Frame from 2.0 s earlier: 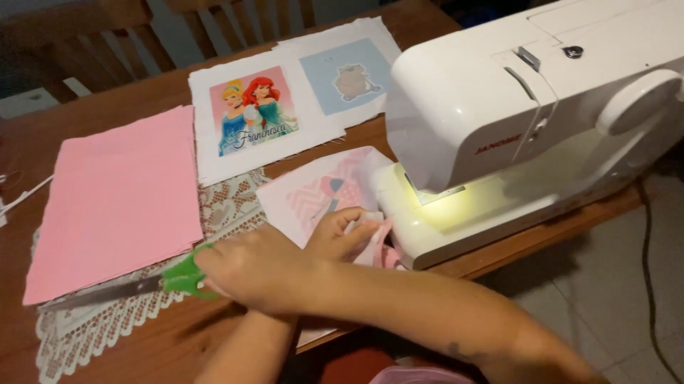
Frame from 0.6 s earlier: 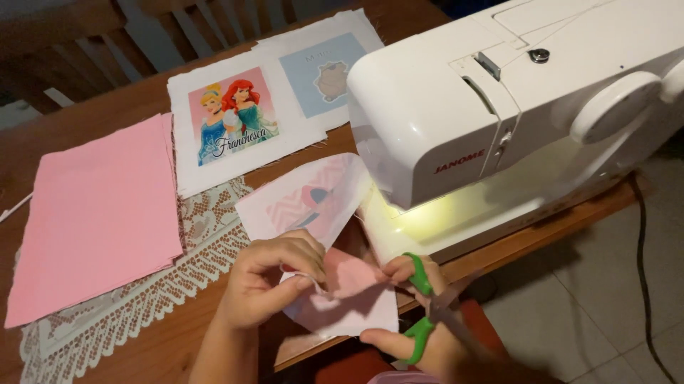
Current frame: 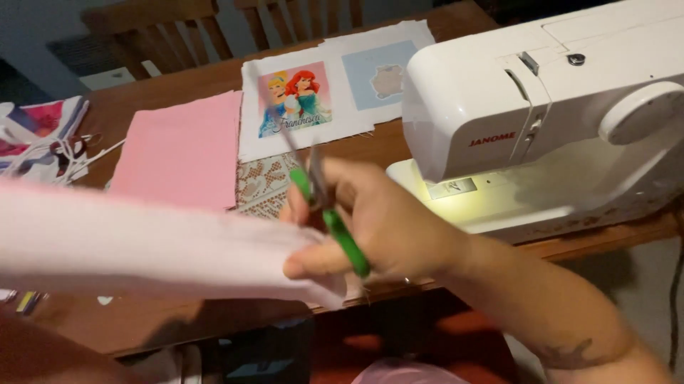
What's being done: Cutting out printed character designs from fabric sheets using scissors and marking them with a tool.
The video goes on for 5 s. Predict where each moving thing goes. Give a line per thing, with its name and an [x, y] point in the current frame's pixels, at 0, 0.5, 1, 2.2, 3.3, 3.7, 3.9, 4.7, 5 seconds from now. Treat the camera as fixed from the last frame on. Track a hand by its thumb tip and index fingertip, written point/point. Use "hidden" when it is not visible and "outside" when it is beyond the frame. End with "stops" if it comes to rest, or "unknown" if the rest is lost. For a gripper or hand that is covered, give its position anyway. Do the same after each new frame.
green-handled scissors: [320, 201] [301, 141] [360, 189] [332, 368] [341, 373] [333, 372] [326, 369] [313, 368] [311, 367]
Minnie Mouse printed fabric: [171, 245] [242, 239] [267, 230] [271, 236] [269, 234] [269, 233] [273, 233] [282, 237] [277, 236]
right hand: [292, 276]/[298, 230] [316, 157]/[323, 145] [331, 222]/[336, 202] outside outside outside outside outside outside

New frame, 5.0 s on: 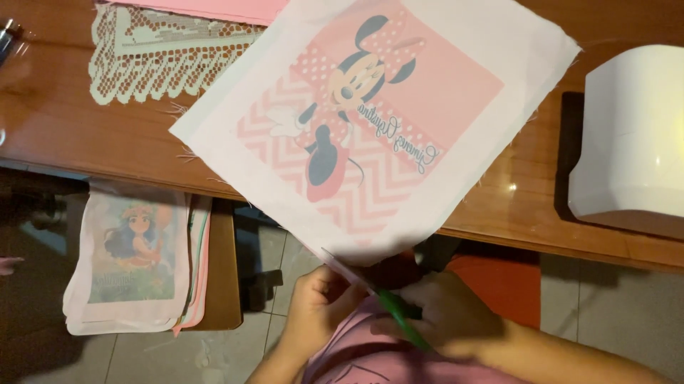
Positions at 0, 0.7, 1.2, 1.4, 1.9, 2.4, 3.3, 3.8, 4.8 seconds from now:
green-handled scissors: [375, 292] [360, 284] [358, 282] [359, 283] [354, 282] [348, 280] [346, 282] [337, 280] [331, 279]
Minnie Mouse printed fabric: [369, 117] [358, 120] [361, 124] [361, 125] [361, 125] [362, 130] [362, 135] [366, 138] [371, 142]
left hand: [367, 284]/[368, 286] [367, 289]/[369, 284] [373, 291]/[370, 300] [374, 289]/[376, 290] [369, 307]/[375, 294] [367, 296]/[367, 280] [294, 262]/[297, 239] [306, 264]/[310, 271] [315, 270]/[322, 273]
right hand: [370, 327]/[409, 325] [361, 319]/[408, 312] [362, 316]/[404, 312] [376, 310]/[408, 309] [367, 303]/[404, 308] [358, 313]/[401, 305] [372, 311]/[395, 304] [338, 321]/[398, 309] [328, 327]/[389, 307]

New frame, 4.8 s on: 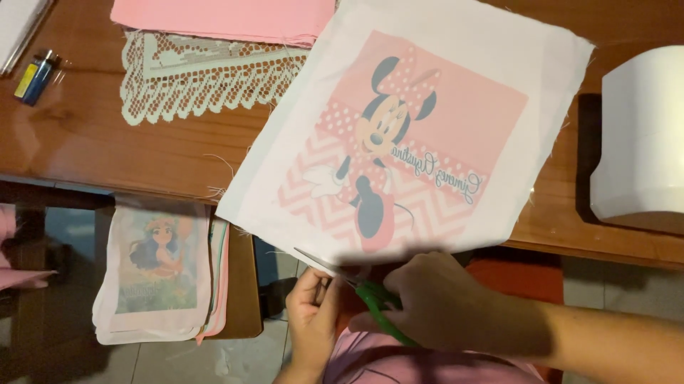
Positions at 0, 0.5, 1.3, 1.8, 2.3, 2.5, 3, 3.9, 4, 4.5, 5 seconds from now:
green-handled scissors: [356, 285] [349, 283] [334, 277] [326, 274] [316, 270] [316, 270] [305, 267] [278, 256] [275, 255] [268, 247] [400, 11]
left hand: [340, 276]/[347, 279] [345, 278]/[351, 274] [357, 283]/[362, 275] [353, 295]/[354, 292] [347, 295]/[350, 293] [351, 300]/[346, 299] [354, 301]/[354, 312] [363, 292]/[368, 291] [365, 291]/[372, 292] [367, 299]/[369, 296] [229, 218]/[255, 225]
right hand: [353, 332]/[414, 315] [347, 325]/[405, 316] [335, 323]/[395, 304] [332, 315]/[394, 296] [340, 294]/[382, 289] [344, 297]/[372, 290] [336, 289]/[363, 284] [264, 304]/[346, 280] [267, 305]/[344, 282] [273, 288]/[329, 270] [458, 33]/[444, 12]

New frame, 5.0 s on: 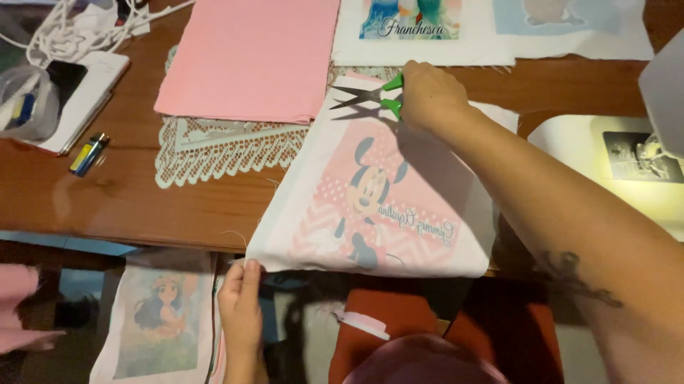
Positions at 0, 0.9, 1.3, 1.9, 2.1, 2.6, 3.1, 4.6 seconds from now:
green-handled scissors: [376, 96] [349, 53] [404, 158] [435, 167] [414, 162] [488, 188] [528, 269] [453, 338]
Minnie Mouse printed fabric: [385, 197] [398, 172] [407, 169] [414, 167] [397, 167] [385, 174] [385, 174] [393, 177]
stack of pink fabric sheets: [251, 53] [251, 53] [251, 17] [263, 18] [263, 18] [263, 18] hidden hidden
thin fabric offcut strip: [361, 323] [361, 323] [361, 323] [361, 323] [361, 323] [361, 323] [343, 326] hidden
left hand: [242, 263]/[264, 269] [278, 143]/[269, 120] [279, 83]/[276, 65] [339, 112]/[318, 88] [303, 122]/[299, 93] [245, 157]/[231, 144] [338, 322]/[339, 317] [408, 302]/[405, 293]
right hand: [420, 109]/[409, 95] [373, 92]/[382, 63] [407, 184]/[425, 163] [435, 191]/[454, 164] [412, 186]/[434, 161] [455, 223]/[468, 195] [507, 308]/[495, 288] [457, 373]/[496, 371]

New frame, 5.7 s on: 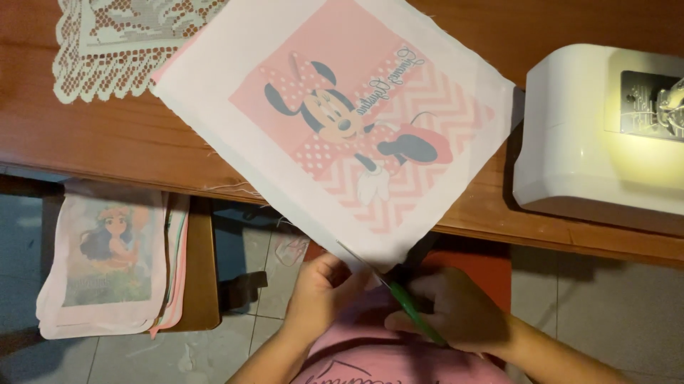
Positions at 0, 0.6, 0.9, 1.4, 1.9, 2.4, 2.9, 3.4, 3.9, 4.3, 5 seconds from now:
green-handled scissors: [386, 284] [383, 280] [380, 280] [382, 285] [378, 284] [375, 282] [371, 278] [363, 274] [362, 272] stops
Minnie Mouse printed fabric: [351, 117] [352, 124] [354, 127] [358, 128] [362, 136] [365, 139] [369, 143] [369, 146] [369, 149] [368, 151] [368, 155]
left hand: [367, 270]/[367, 276] [371, 282]/[345, 300] [376, 287]/[372, 297] [330, 254]/[329, 245] [334, 253]/[339, 245] [338, 255]/[343, 251] [346, 264]/[349, 270] [354, 269]/[340, 282] [352, 272]/[349, 274] [354, 270]/[356, 275] [306, 250]/[304, 235]
right hand: [385, 321]/[421, 322] [381, 315]/[398, 317] [381, 318]/[410, 321] [381, 318]/[423, 316] [376, 317]/[420, 315] [374, 314]/[419, 311] [367, 315]/[417, 311] [365, 316]/[408, 305] [359, 311]/[401, 304] stops

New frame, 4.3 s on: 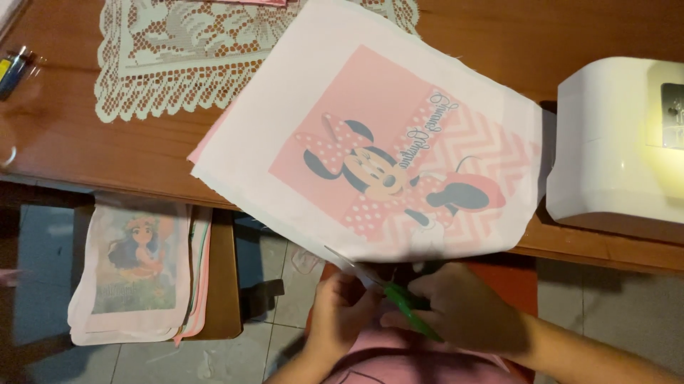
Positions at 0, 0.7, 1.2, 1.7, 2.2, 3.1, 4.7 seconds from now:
green-handled scissors: [385, 287] [383, 287] [375, 283] [377, 283] [378, 282] [367, 284] [346, 271]
Minnie Mouse printed fabric: [398, 167] [400, 172] [404, 172] [407, 174] [411, 176] [413, 180] [416, 181]
left hand: [380, 284]/[382, 289] [333, 264]/[330, 248] [345, 267]/[351, 274] [352, 269]/[356, 278] [357, 275]/[361, 286] [372, 279]/[369, 284] [372, 288]/[373, 281]
right hand: [385, 323]/[425, 319] [383, 325]/[426, 318] [378, 328]/[427, 320] [378, 323]/[427, 319] [380, 323]/[434, 315] [369, 316]/[429, 312] [348, 311]/[396, 304]

